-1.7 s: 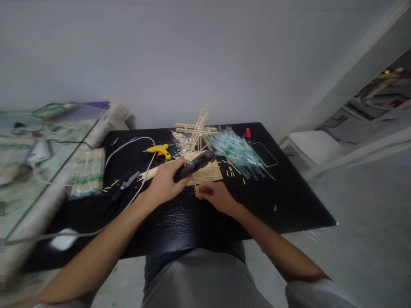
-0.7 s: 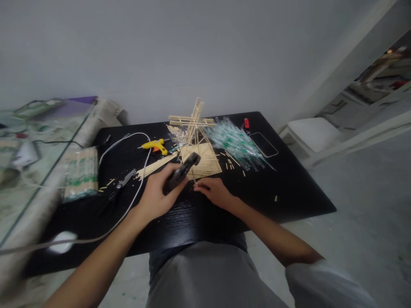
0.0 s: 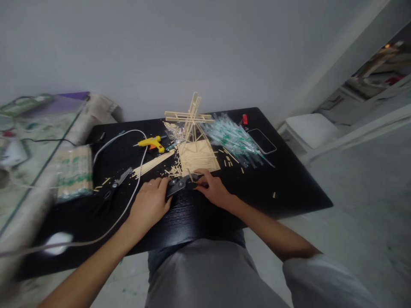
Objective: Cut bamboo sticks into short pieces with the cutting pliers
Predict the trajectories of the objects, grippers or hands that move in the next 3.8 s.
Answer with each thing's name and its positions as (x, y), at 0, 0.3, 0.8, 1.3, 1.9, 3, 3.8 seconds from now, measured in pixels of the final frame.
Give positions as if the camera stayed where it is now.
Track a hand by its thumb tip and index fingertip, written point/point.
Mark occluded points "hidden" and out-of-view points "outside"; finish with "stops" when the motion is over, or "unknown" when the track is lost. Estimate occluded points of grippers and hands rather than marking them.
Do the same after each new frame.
black cutting pliers: (179, 185) (182, 185) (183, 185) (182, 185) (174, 180) (161, 177) (153, 156)
thin bamboo sticks: (191, 177) (191, 177) (191, 177) (190, 176) (191, 185) (194, 184) (179, 182)
left hand: (168, 192)/(168, 182) (172, 192)/(173, 182) (169, 192)/(171, 187) (165, 193)/(169, 187) (177, 186)/(172, 183) (169, 176)/(160, 187) (169, 162)/(165, 170)
right hand: (195, 188)/(192, 173) (198, 187)/(193, 173) (197, 187)/(193, 176) (195, 188)/(193, 176) (201, 179)/(201, 179) (187, 174)/(191, 177) (182, 188)/(182, 186)

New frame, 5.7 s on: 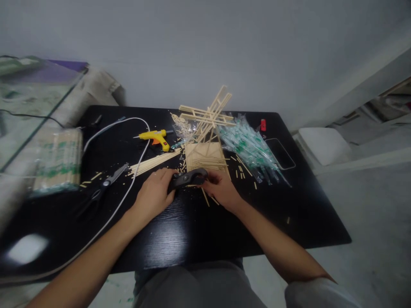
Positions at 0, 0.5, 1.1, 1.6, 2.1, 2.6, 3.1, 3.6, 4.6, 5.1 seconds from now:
black cutting pliers: (187, 179) (187, 178) (187, 178) (188, 178) (188, 179) (187, 180) (188, 179) (186, 180) (152, 159) (155, 163)
thin bamboo sticks: (207, 195) (208, 193) (210, 194) (210, 195) (209, 195) (209, 193) (207, 192) (207, 190) (202, 183) (191, 190)
left hand: (170, 186)/(177, 175) (171, 186)/(176, 176) (172, 186)/(175, 177) (173, 186)/(175, 180) (173, 186)/(174, 183) (174, 187)/(175, 182) (176, 186)/(178, 179) (181, 186)/(180, 187) (172, 167)/(166, 175) (174, 172)/(167, 180)
right hand: (195, 181)/(199, 184) (196, 180)/(197, 183) (196, 182)/(197, 182) (196, 181)/(198, 182) (196, 182)/(196, 182) (197, 181)/(196, 182) (198, 179)/(200, 183) (197, 180)/(199, 183) (194, 182)/(201, 181) (195, 186)/(193, 178)

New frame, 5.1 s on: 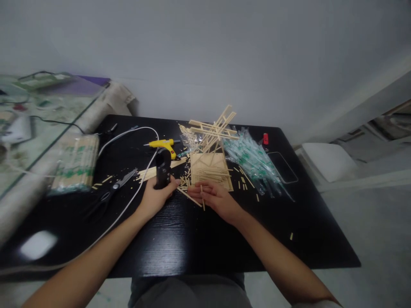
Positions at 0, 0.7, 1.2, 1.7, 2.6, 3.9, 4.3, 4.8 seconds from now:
black cutting pliers: (162, 169) (184, 182) (187, 193) (193, 206) (171, 190) (167, 195) (178, 197) (180, 198)
thin bamboo sticks: (195, 198) (194, 216) (198, 206) (200, 195) (193, 196) (192, 192) stops
left hand: (179, 180)/(173, 186) (192, 194)/(187, 197) (196, 208)/(191, 197) (195, 215)/(195, 201) (183, 194)/(179, 195) (160, 204)/(159, 192) (165, 203)/(166, 192) (165, 205)/(168, 194)
right hand: (199, 194)/(197, 186) (188, 211)/(190, 204) (195, 196)/(194, 193) (197, 193)/(197, 192) (189, 199)/(192, 202) (189, 201)/(189, 192) (191, 201)/(190, 185) (194, 201)/(189, 186)

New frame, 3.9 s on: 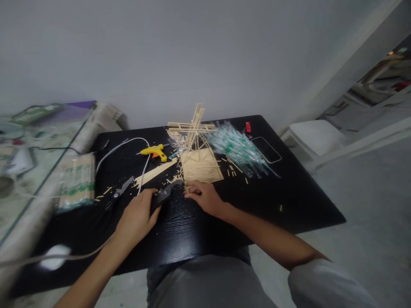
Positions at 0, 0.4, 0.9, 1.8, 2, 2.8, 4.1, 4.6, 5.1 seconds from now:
black cutting pliers: (164, 194) (174, 194) (177, 195) (160, 184) (172, 182) (180, 187) (175, 173) (175, 182) (176, 183)
thin bamboo sticks: (186, 187) (184, 187) (185, 187) (192, 191) (192, 192) (193, 193) (193, 198) (190, 205) (191, 205)
left hand: (158, 203)/(156, 193) (163, 202)/(162, 192) (163, 203)/(166, 193) (160, 189)/(158, 182) (173, 187)/(166, 183) (181, 186)/(172, 197) (168, 178)/(167, 193) (183, 192)/(181, 187) (180, 191)/(179, 193)
right hand: (185, 196)/(184, 188) (187, 196)/(183, 181) (190, 195)/(183, 183) (193, 198)/(193, 194) (193, 198)/(193, 195) (189, 192)/(194, 186) (187, 198)/(183, 180) (186, 207)/(176, 188) (186, 209)/(176, 189)

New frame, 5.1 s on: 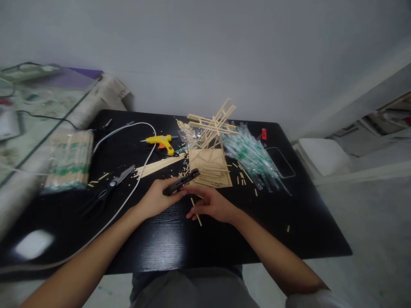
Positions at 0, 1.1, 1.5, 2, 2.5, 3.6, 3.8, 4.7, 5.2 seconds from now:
thin bamboo sticks: (196, 210) (198, 197) stops
left hand: (185, 192)/(182, 192) (173, 187)/(174, 182) (173, 189)/(173, 183) (173, 191)/(173, 186) (173, 191)/(173, 186) (173, 190)/(174, 185) (173, 191)/(174, 185) (175, 191)/(175, 189) (175, 185)/(174, 186)
right hand: (191, 214)/(182, 189) (195, 195)/(191, 190) (196, 192)/(194, 193) (196, 192)/(194, 197) (196, 192)/(195, 197) (197, 191)/(195, 196) (197, 191)/(195, 196) (196, 192)/(195, 195) (197, 190)/(194, 180)

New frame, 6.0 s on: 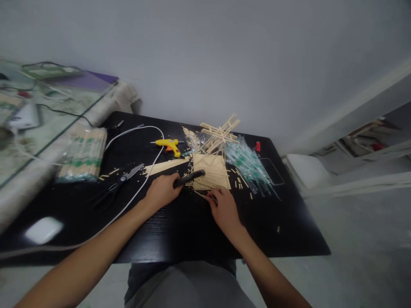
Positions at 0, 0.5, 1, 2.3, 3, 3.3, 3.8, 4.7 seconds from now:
black cutting pliers: (188, 178) (192, 178) (192, 178) (182, 174) (199, 198) stops
left hand: (180, 184)/(178, 185) (182, 184)/(179, 185) (187, 185)/(184, 188) (193, 183)/(189, 185) (196, 209)/(200, 176) (195, 209)/(200, 179) (193, 202)/(200, 181) (195, 204)/(198, 181)
right hand: (209, 196)/(207, 198) (209, 202)/(205, 201) (209, 203)/(206, 206) (191, 187)/(190, 190) (198, 182)/(198, 179) (199, 183)/(197, 179) (196, 185)/(193, 185) (194, 189)/(194, 188)

